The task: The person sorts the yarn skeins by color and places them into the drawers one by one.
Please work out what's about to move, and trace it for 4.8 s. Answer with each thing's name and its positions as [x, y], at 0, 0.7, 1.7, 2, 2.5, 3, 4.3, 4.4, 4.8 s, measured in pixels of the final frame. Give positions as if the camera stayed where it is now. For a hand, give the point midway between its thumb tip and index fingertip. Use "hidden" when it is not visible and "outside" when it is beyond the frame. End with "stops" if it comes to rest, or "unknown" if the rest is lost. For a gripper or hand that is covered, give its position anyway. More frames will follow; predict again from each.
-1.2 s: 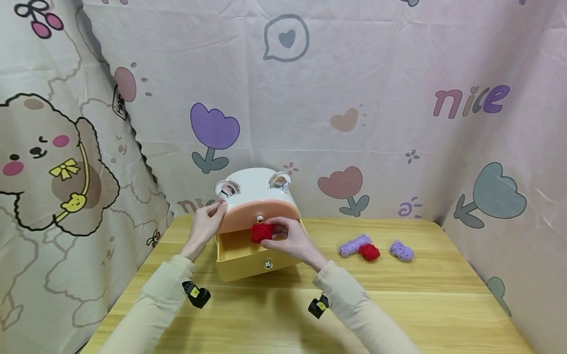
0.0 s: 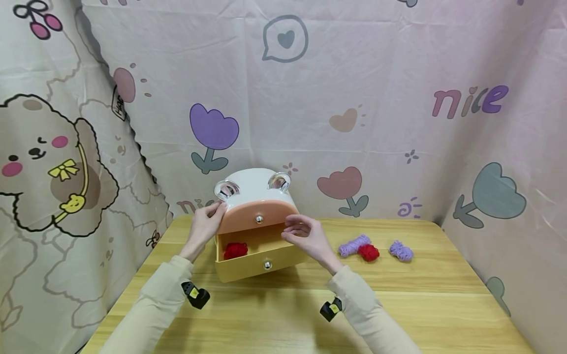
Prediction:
red yarn skein: [369, 253] [369, 253] [369, 253] [369, 253] [369, 253] [369, 253] [362, 246] [360, 244] [349, 238]
right hand: [278, 230] [338, 231] [374, 247] [373, 248] [368, 249] [365, 252] [357, 246] [355, 244] [345, 237]

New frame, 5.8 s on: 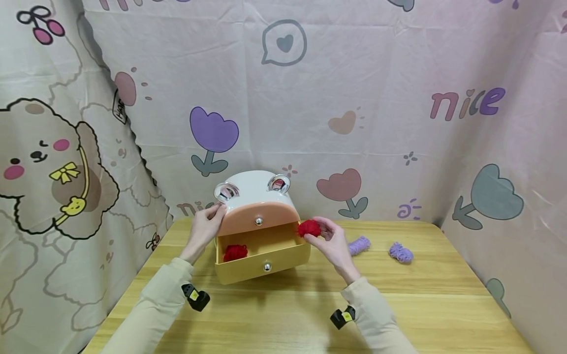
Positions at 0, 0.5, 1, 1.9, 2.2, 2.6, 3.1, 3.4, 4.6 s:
red yarn skein: [309, 229] [294, 227] [267, 251] stops
right hand: [303, 230] [291, 225] [292, 227] [296, 241] [289, 255] [277, 267] [266, 273] [261, 274] [257, 268]

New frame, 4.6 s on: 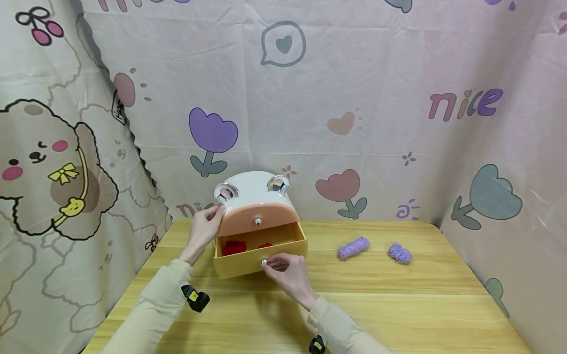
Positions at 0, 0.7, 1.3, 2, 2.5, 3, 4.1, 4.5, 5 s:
yellow drawer: [261, 255] [259, 250] [258, 245] [257, 241] stops
right hand: [256, 269] [255, 258] [254, 251] [254, 246] [254, 247] [258, 261] [255, 266] stops

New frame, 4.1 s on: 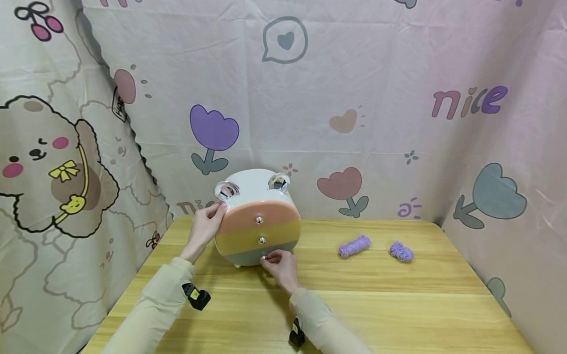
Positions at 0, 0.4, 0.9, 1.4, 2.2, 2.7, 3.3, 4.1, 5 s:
gray-green drawer: [259, 257] [259, 257] [259, 257] [259, 256] [262, 261] [262, 266] [264, 270] stops
right hand: [256, 264] [256, 263] [256, 264] [256, 265] [258, 273] [260, 281] [261, 289] [263, 294] [308, 262]

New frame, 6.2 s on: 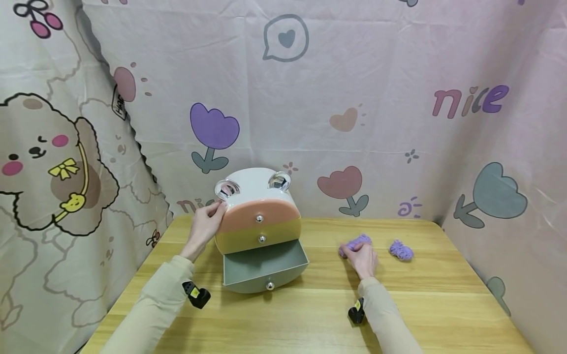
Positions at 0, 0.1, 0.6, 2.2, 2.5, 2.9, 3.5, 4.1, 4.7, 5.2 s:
long purple yarn skein: [355, 245] [356, 245] [353, 241] [348, 240] [346, 239] [342, 235] [321, 238] [290, 248] [274, 253] [268, 271]
right hand: [343, 251] [344, 252] [348, 251] [350, 248] [351, 247] [348, 242] [333, 241] [301, 247] [286, 249] [286, 244]

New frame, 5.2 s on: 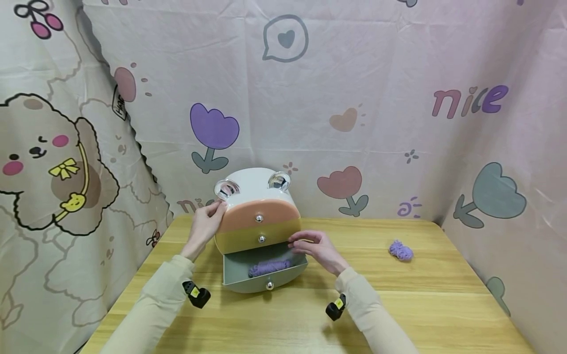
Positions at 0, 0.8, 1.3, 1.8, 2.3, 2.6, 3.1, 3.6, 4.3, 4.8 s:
right hand: [286, 244] [307, 244] [339, 244] [375, 246] [399, 243] [403, 243] [404, 246] [398, 250] [395, 251] [394, 252]

